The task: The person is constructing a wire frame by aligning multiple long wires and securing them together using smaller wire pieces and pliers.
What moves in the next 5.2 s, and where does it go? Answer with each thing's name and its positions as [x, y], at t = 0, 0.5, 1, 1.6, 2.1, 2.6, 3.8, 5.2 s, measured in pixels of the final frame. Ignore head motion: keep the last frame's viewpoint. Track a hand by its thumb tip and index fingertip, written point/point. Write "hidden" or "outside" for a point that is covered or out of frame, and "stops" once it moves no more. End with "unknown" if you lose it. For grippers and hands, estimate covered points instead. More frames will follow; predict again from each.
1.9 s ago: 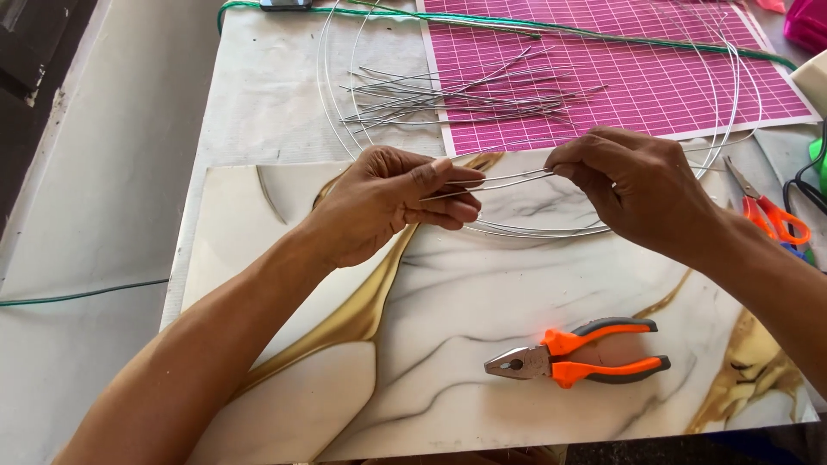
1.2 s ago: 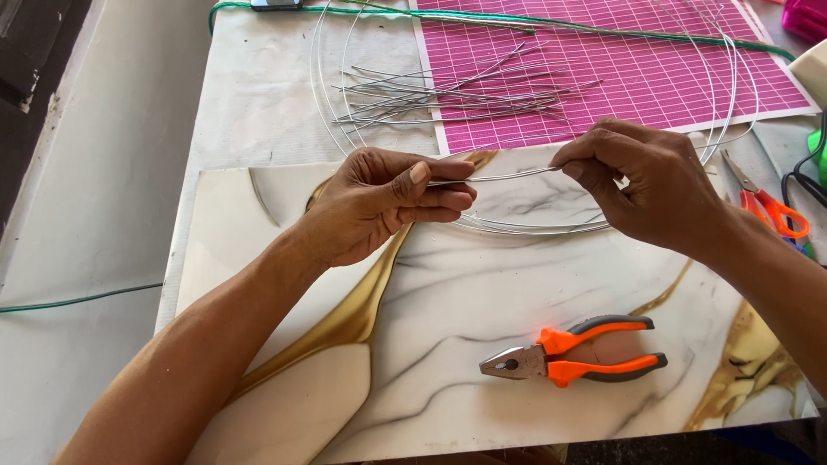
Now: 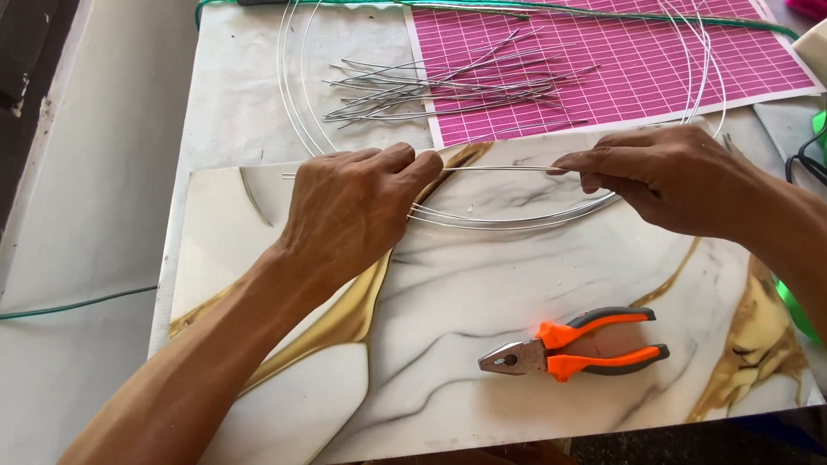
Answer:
orange-handled pliers: [569, 349] [569, 349] [569, 349] [590, 356] [650, 324] [650, 305] [635, 271] [630, 269]
large coil of silver wire: [499, 93] [500, 91] [502, 95] [480, 104] [477, 101] [488, 99] [503, 98] [499, 102]
straight length of silver wire: [446, 169] [452, 182] [432, 226] [405, 225] [387, 231] [393, 245] [430, 256] [406, 259]
left hand: [422, 161]/[414, 182] [412, 158]/[413, 178] [457, 212]/[470, 220] [422, 219]/[458, 233] [445, 197]/[476, 213] [472, 206]/[486, 223] [484, 225]/[492, 241] [476, 232]/[486, 241]
right hand: [598, 172]/[558, 166] [606, 172]/[571, 179] [591, 192]/[538, 195] [606, 388]/[574, 325] [621, 350]/[589, 355] [625, 347]/[580, 328] [611, 299]/[574, 286] [599, 271]/[583, 294]

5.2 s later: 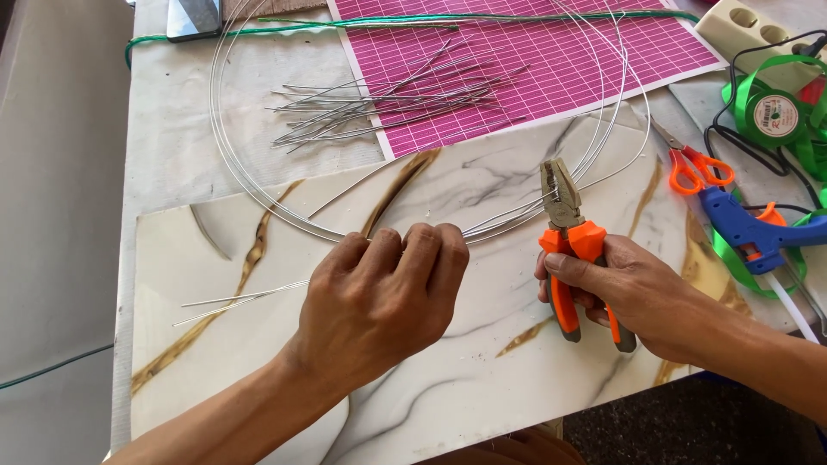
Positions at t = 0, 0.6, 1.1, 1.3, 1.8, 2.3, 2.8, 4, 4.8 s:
orange-handled pliers: [576, 248] [597, 208] [595, 197] [585, 208] [561, 298] [588, 296] [532, 307] stops
straight length of silver wire: [355, 269] [393, 224] [380, 276] [380, 276] [397, 286] hidden hidden [492, 248] [465, 257]
left hand: [419, 233]/[432, 240] [386, 177]/[386, 211] [369, 192]/[389, 212] [374, 197]/[362, 192] [342, 286]/[374, 296] [254, 87]/[252, 105] [422, 115]/[423, 123] [482, 236]/[468, 250] [283, 219]/[345, 181]
right hand: [549, 254]/[539, 278] [557, 215]/[564, 243] [558, 213]/[577, 239] [566, 226]/[541, 237] [560, 328]/[541, 267] [563, 341]/[576, 271] [626, 138]/[632, 120] unknown

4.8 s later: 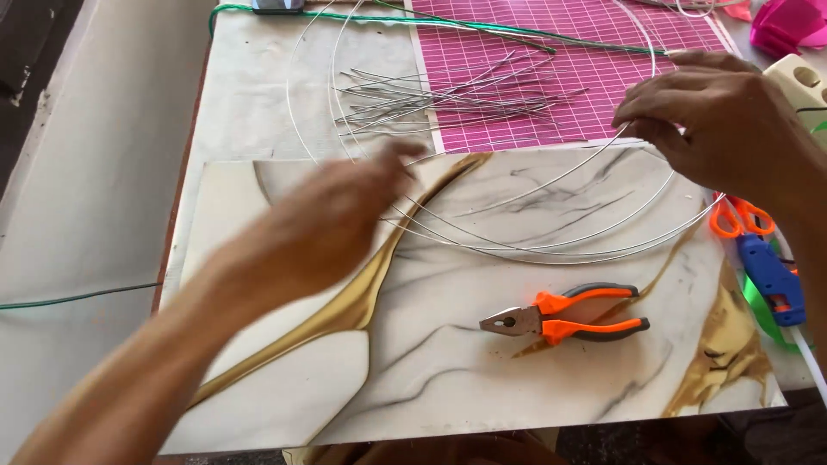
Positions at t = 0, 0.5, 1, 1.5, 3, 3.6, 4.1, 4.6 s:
large coil of silver wire: [501, 116] [504, 115] [505, 113] [526, 118] [526, 117] [521, 123] stops
straight length of silver wire: [522, 252] [507, 253] [431, 241] [378, 288] [481, 237] [361, 217] [358, 220] [346, 226]
left hand: [356, 189]/[415, 165] [451, 221]/[428, 226] [393, 216]/[420, 210] [312, 261]/[353, 261] [487, 206]/[452, 207] [428, 195]/[455, 207] [419, 203]/[430, 220] [425, 213]/[451, 222]
right hand: [626, 124]/[622, 118] [487, 225]/[538, 220] [483, 201]/[546, 196] [548, 172]/[595, 163] [541, 220]/[539, 221] [566, 205]/[559, 208] [569, 222]/[566, 213] [505, 240]/[514, 233]

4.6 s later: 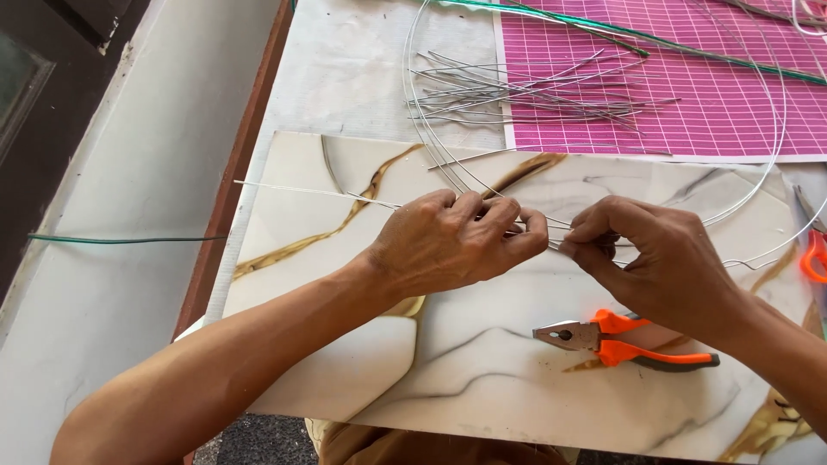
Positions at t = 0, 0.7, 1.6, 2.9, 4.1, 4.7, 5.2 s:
large coil of silver wire: [610, 127] [600, 126] [611, 124] [586, 126] [611, 118] [617, 123] [625, 120]
straight length of silver wire: [420, 209] [497, 210] [534, 229] [546, 230] [597, 191] [632, 220] [648, 224]
left hand: [495, 206]/[520, 220] [480, 188]/[497, 194] [523, 213]/[519, 215] [520, 205]/[506, 216] [456, 170]/[467, 152] [453, 166]/[456, 184] [497, 219]/[479, 227]
right hand: [569, 247]/[581, 241] [686, 230]/[677, 226] [558, 240]/[548, 217] [570, 227]/[548, 222] [619, 192]/[589, 184] [652, 217]/[562, 208] [628, 221]/[534, 217]

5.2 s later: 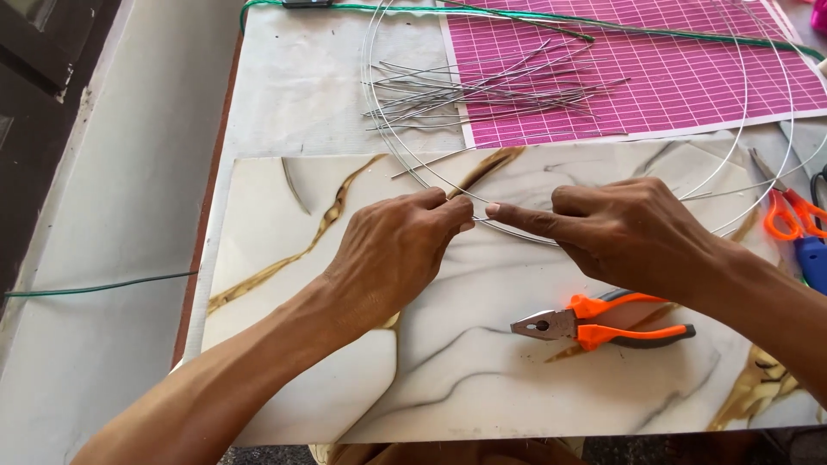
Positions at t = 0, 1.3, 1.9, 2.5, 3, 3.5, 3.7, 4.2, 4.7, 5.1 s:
orange-handled pliers: [597, 322] [597, 322] [597, 322] [597, 322] [602, 315] [689, 311] [679, 323] [622, 320] [571, 339] [568, 322]
large coil of silver wire: [571, 108] [578, 114] [577, 113] [585, 111] [561, 117] [553, 134] [541, 139] [544, 143] stops
straight length of silver wire: [607, 207] [481, 213] [428, 225] [403, 250] [377, 245] [358, 244] [356, 245] [352, 249] stops
left hand: [464, 220]/[446, 230] [474, 227]/[453, 224] [462, 219]/[462, 230] [500, 247]/[498, 252] [478, 238]/[468, 251] [474, 228]/[463, 243] [475, 226]/[462, 241] [479, 225]/[465, 245] stops
right hand: [591, 205]/[498, 214] [578, 192]/[522, 200] [580, 203]/[545, 203] [541, 243]/[525, 233] [611, 341]/[608, 276] [723, 350]/[642, 298] [636, 365]/[620, 320] [587, 377]/[548, 354] [562, 404]/[520, 349] [554, 368]/[519, 319]

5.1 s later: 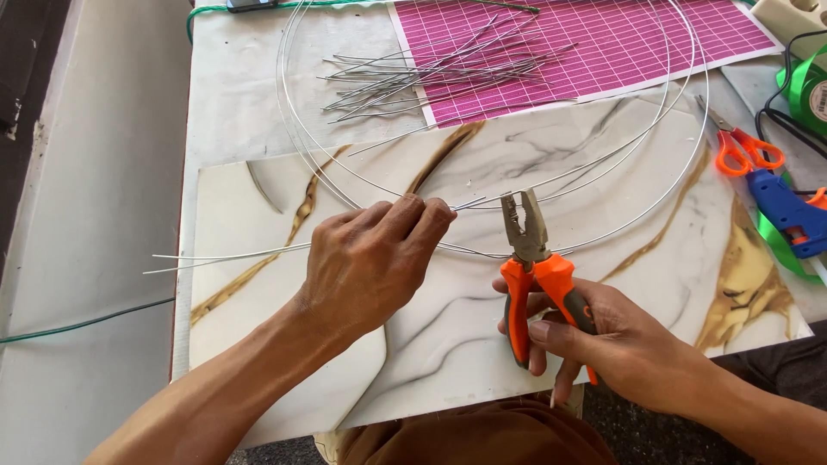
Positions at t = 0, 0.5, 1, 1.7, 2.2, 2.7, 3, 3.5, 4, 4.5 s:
orange-handled pliers: [540, 282] [526, 274] [526, 271] [531, 268] [526, 268] [536, 270] [560, 250] [551, 306] [538, 306] [538, 306]
large coil of silver wire: [491, 111] [493, 111] [495, 109] [496, 107] [493, 109] [491, 109] [485, 100] [485, 100] [485, 100] [453, 106]
straight length of silver wire: [318, 244] [315, 263] [316, 275] [318, 277] [317, 279] [319, 283] [335, 270] [312, 196] outside hidden
left hand: [434, 200]/[431, 225] [425, 227]/[447, 235] [449, 237]/[450, 240] [435, 238]/[450, 239] [439, 237]/[451, 238] [448, 245]/[458, 239] [457, 237]/[460, 239] [426, 165]/[423, 162] [473, 39]/[491, 47] [513, 221]/[509, 224]
right hand: [530, 326]/[494, 287] [518, 308]/[490, 299] [516, 304]/[498, 315] [518, 298]/[493, 294] [514, 297]/[491, 297] [515, 302]/[511, 313] [529, 287]/[525, 296] [539, 342]/[530, 273] [636, 332]/[627, 274] [660, 52]/[680, 66]

